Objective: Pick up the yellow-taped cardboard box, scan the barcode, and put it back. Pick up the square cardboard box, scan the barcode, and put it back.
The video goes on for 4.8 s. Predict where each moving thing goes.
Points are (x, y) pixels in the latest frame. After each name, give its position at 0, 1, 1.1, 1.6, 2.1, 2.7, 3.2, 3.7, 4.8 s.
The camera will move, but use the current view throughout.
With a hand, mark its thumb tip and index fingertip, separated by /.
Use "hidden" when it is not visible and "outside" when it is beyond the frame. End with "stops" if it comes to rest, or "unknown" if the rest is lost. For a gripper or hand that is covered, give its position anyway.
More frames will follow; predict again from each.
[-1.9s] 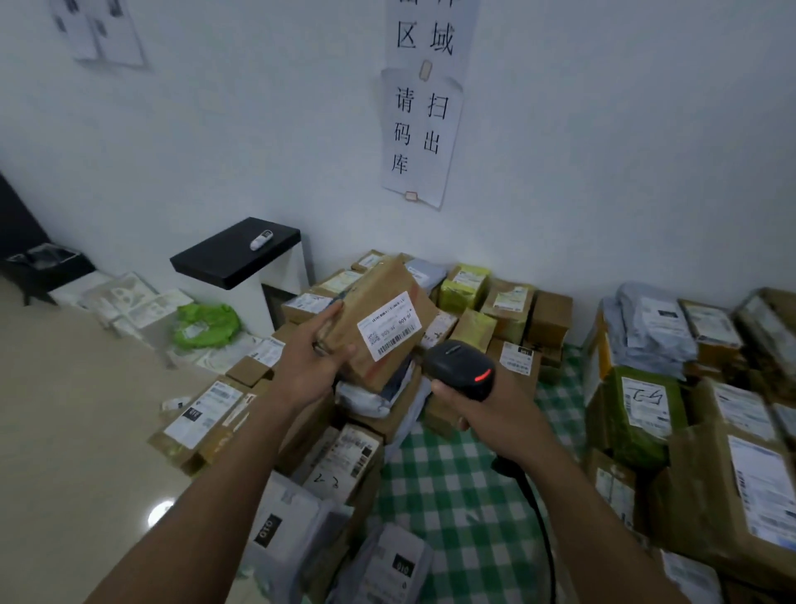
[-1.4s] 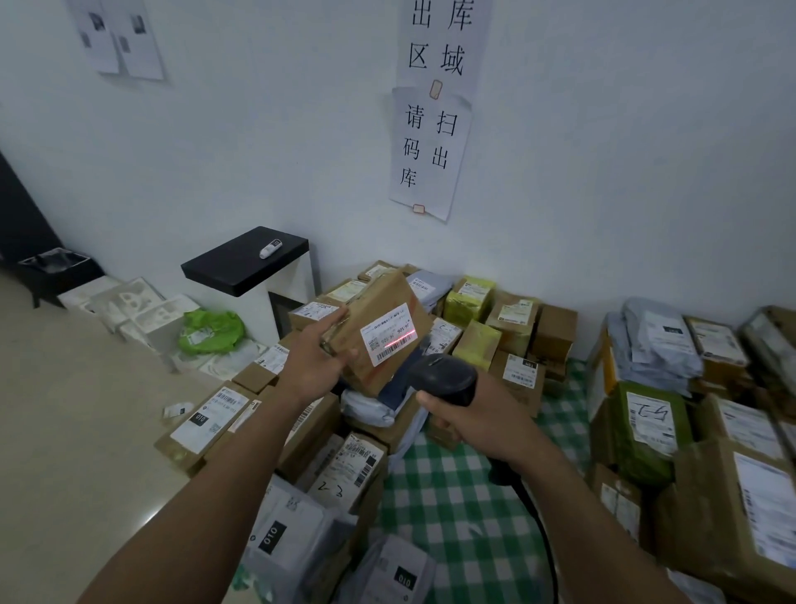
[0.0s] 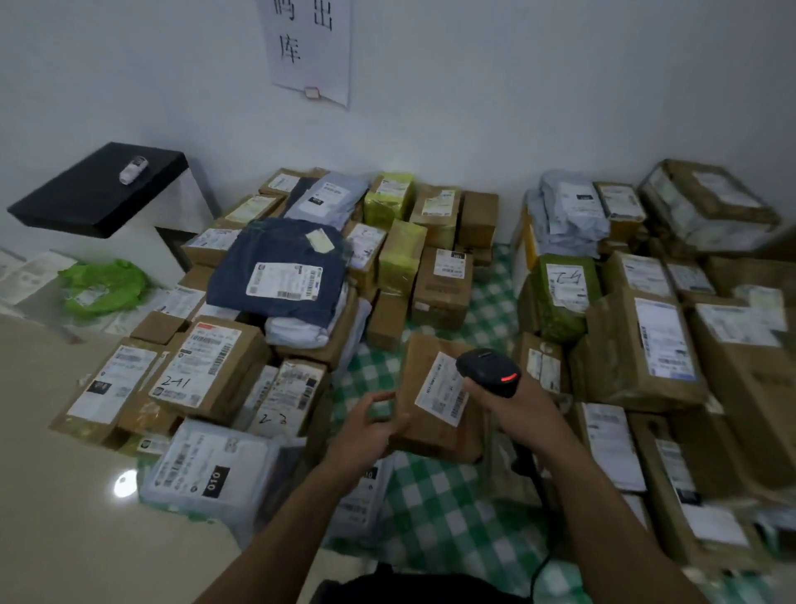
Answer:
black barcode scanner: (489, 371) (515, 445) (495, 445) (438, 461) (450, 429) (482, 410) (466, 413) (464, 414) (612, 470)
flat square cardboard box: (438, 396) (461, 482) stops
small white plastic package: (361, 498) (361, 498) (384, 510) (376, 517) (392, 437) (412, 371) (400, 362) (400, 364) (565, 488)
left hand: (410, 424)/(401, 404) (413, 485)/(414, 466) (384, 501)/(374, 467) (384, 526)/(360, 492) (385, 432)/(372, 423) (411, 390)/(386, 339) (400, 378)/(377, 340) (400, 379)/(376, 343) (539, 473)/(539, 481)
right hand: (465, 391)/(477, 371) (490, 455)/(501, 442) (469, 457)/(478, 445) (412, 474)/(426, 460) (427, 441)/(435, 424) (461, 421)/(466, 405) (444, 424)/(451, 406) (441, 427)/(448, 412) (582, 466)/(591, 457)

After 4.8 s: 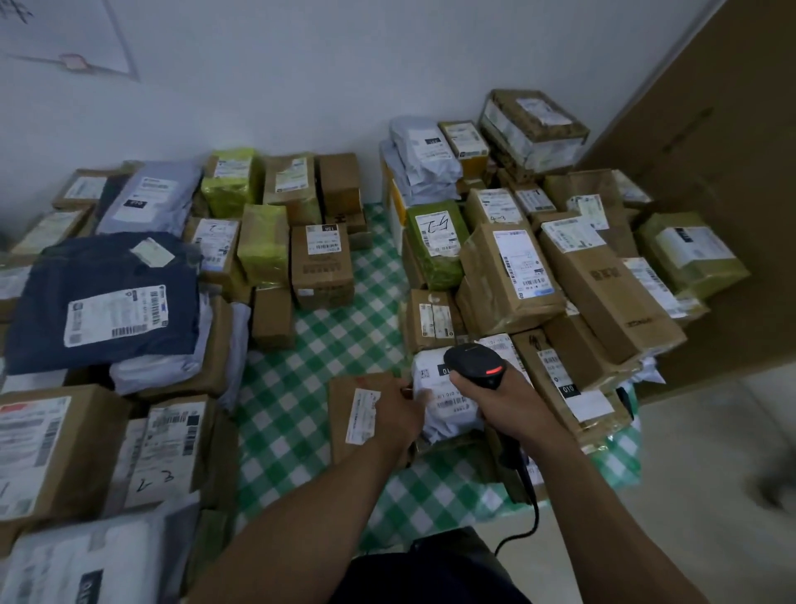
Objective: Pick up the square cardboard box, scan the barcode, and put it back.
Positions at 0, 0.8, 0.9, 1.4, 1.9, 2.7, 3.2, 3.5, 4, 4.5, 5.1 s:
black barcode scanner: (475, 365) (226, 439) (198, 460) (137, 533) (214, 442) (340, 356) (359, 355) (436, 329) (486, 311) (470, 305) (350, 244)
white plastic package: (99, 563) (121, 533) (116, 546) (99, 561) (152, 450) (284, 330) (303, 333) (378, 320) (439, 316) (443, 317) (440, 307)
left hand: (425, 389)/(427, 395) (132, 536)/(62, 530) (125, 553)/(7, 582) (97, 595)/outside (166, 510)/(56, 507) (288, 366)/(238, 323) (311, 354)/(264, 321) (377, 337)/(353, 304) (427, 314)/(435, 293) (435, 319)/(435, 310) (276, 278)/(266, 266)
right hand: (451, 374)/(458, 360) (205, 474)/(207, 444) (176, 501)/(179, 469) (104, 603)/(127, 530) (194, 487)/(201, 448) (315, 374)/(319, 361) (339, 373)/(336, 353) (413, 339)/(416, 327) (465, 314)/(468, 304) (450, 311)/(450, 302) (327, 252)/(332, 249)

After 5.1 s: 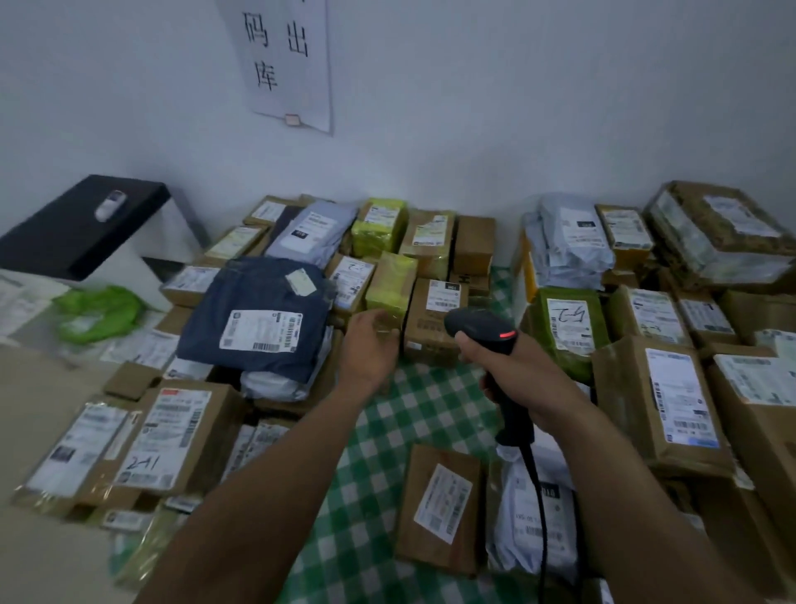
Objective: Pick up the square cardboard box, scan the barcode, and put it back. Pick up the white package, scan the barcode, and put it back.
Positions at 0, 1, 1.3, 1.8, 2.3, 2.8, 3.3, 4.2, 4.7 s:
black barcode scanner: (481, 330) (458, 273) (439, 297) (360, 408) (199, 449) (157, 461) (347, 460) (481, 446) (483, 351)
yellow-taped cardboard box: (391, 286) (382, 280) (363, 303) (296, 408) (168, 395) (171, 385) (331, 440) (454, 495) (459, 494)
left hand: (396, 330)/(389, 316) (402, 304)/(371, 275) (351, 353)/(326, 315) (292, 478)/(251, 446) (170, 456)/(69, 417) (160, 451)/(85, 399) (301, 504)/(289, 448) (425, 475)/(415, 463) (425, 346)/(413, 336)
right hand: (457, 333)/(461, 328) (437, 272)/(440, 267) (410, 299)/(419, 283) (323, 434)/(338, 385) (152, 487)/(179, 448) (107, 498)/(129, 460) (307, 481)/(324, 447) (452, 455)/(458, 438) (457, 354)/(462, 354)

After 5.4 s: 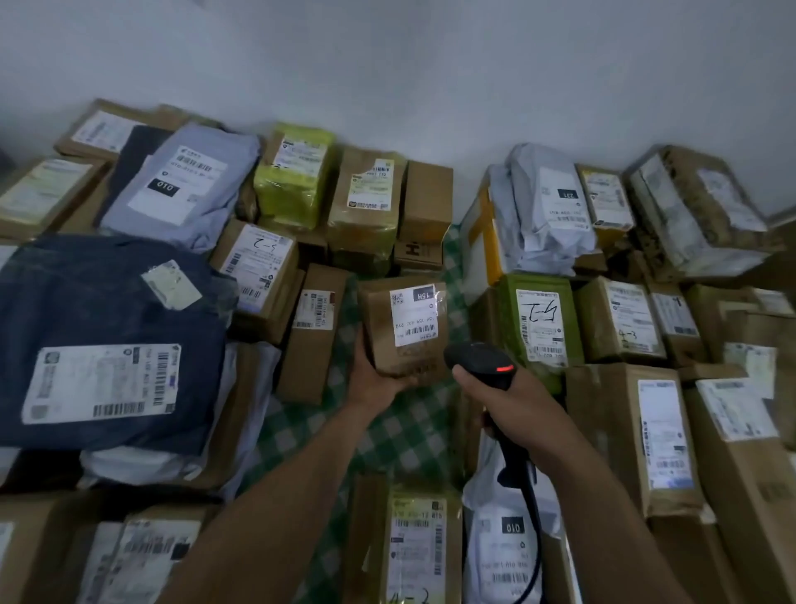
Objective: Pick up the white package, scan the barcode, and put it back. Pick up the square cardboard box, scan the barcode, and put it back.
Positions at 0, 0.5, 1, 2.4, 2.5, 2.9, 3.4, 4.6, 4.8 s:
black barcode scanner: (481, 364) (506, 361) (549, 400) (524, 386) (520, 369) (492, 369) (505, 342) (558, 233) (583, 235)
square cardboard box with 15H label: (405, 328) (433, 329) (426, 341) (406, 320) (402, 321) (418, 402) (428, 413) stops
small square cardboard box: (427, 202) (427, 202) (427, 202) (427, 202) (427, 202) (427, 202) (427, 202) (468, 215) (489, 233)
left hand: (424, 382)/(371, 326) (440, 388)/(389, 322) (444, 433)/(367, 335) (424, 387)/(354, 302) (411, 390)/(357, 312) (409, 451)/(397, 391) (424, 423)/(403, 361) (475, 227)/(431, 201) (479, 260)/(437, 224)
right hand: (456, 368)/(460, 363) (478, 366)/(485, 352) (511, 411)/(524, 363) (493, 393)/(490, 374) (493, 382)/(489, 363) (467, 376)/(467, 373) (479, 339)/(480, 343) (536, 230)/(534, 234) (558, 227)/(561, 215)

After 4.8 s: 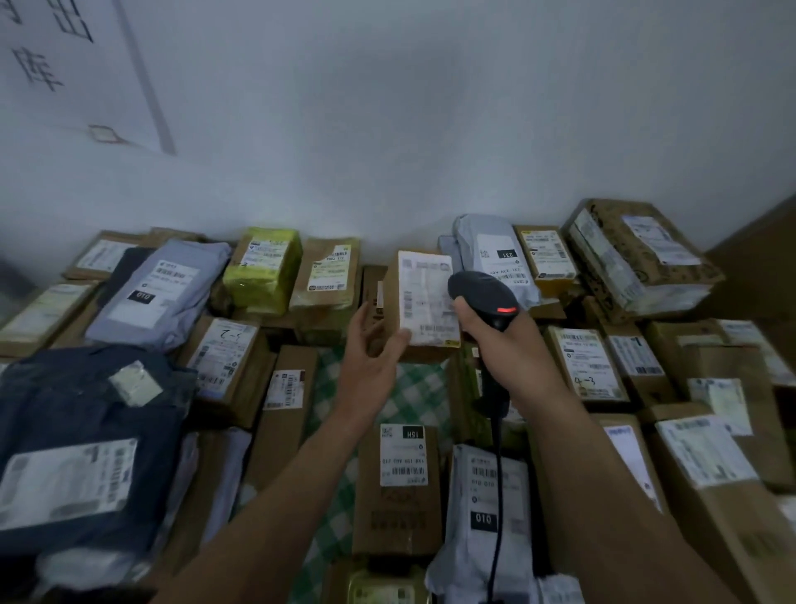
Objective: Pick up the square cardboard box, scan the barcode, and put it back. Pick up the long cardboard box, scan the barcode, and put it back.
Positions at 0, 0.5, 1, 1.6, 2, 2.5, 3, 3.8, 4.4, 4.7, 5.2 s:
black barcode scanner: (484, 299) (486, 348) (446, 372) (437, 372) (474, 359) (483, 379) (467, 342) (456, 334) (457, 327) (439, 334) (433, 348)
small square cardboard box: (420, 303) (407, 352) (375, 344) (370, 353) (386, 351) (424, 395) (436, 399) stops
long cardboard box with black lettering: (374, 290) (374, 290) (374, 290) (374, 290) (374, 290) (374, 290) (374, 290) (396, 296) (393, 294) (386, 296) (380, 307)
left hand: (405, 330)/(368, 301) (390, 367)/(375, 314) (359, 333)/(357, 301) (357, 342)/(354, 312) (371, 367)/(358, 333) (424, 414)/(418, 368) (394, 358)/(405, 340) (410, 327)/(379, 297) (372, 302)/(374, 280) (365, 279)/(372, 260) (359, 287)/(364, 265)
right hand: (457, 295)/(462, 283) (457, 350)/(464, 323) (414, 387)/(419, 356) (406, 389)/(414, 366) (448, 358)/(451, 353) (457, 377)/(459, 379) (442, 339)/(444, 340) (434, 331)/(439, 326) (430, 327)/(436, 320) (409, 348)/(422, 325) (397, 364)/(427, 333)

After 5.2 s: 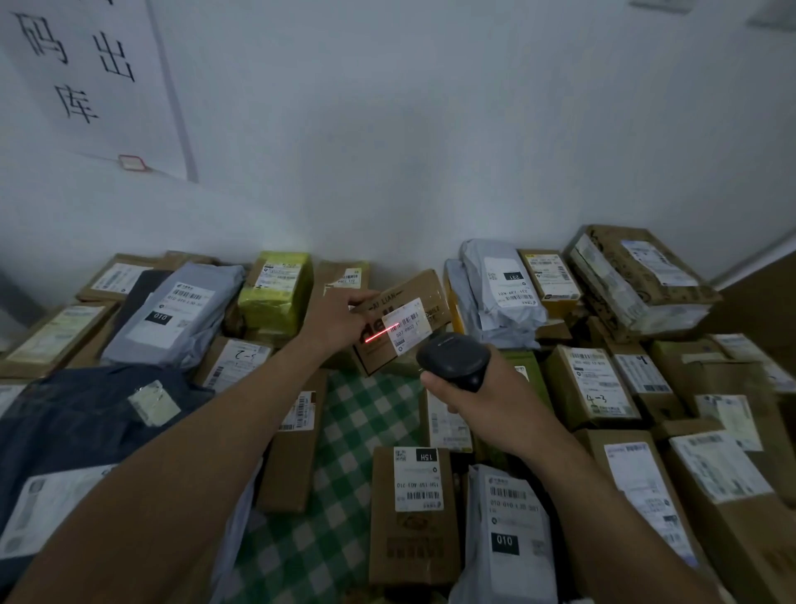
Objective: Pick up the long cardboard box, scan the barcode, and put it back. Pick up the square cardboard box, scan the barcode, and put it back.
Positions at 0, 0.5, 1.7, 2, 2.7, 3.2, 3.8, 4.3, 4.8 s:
black barcode scanner: (454, 360) (464, 361) (462, 355) (463, 340) (474, 337) (491, 315) (521, 344) (472, 375) (466, 346)
long cardboard box with black lettering: (400, 323) (400, 354) (424, 510) stops
small clear-taped cardboard box: (416, 351) (416, 351) (416, 351) (416, 315) (425, 318) (444, 278) (497, 501) (424, 436) (434, 347)
left hand: (377, 305)/(380, 284) (374, 361)/(372, 331) (415, 392)/(409, 382) (418, 345)/(404, 343) (428, 349)/(417, 347) (420, 345)/(406, 300) (400, 378)/(409, 326) (383, 363)/(388, 323) (388, 341)/(393, 310)
right hand: (422, 375)/(446, 346) (435, 371)/(442, 355) (438, 357)/(444, 353) (441, 340)/(445, 342) (454, 338)/(457, 338) (467, 315)/(473, 306) (488, 360)/(509, 326) (434, 406)/(454, 363) (434, 364)/(448, 332)

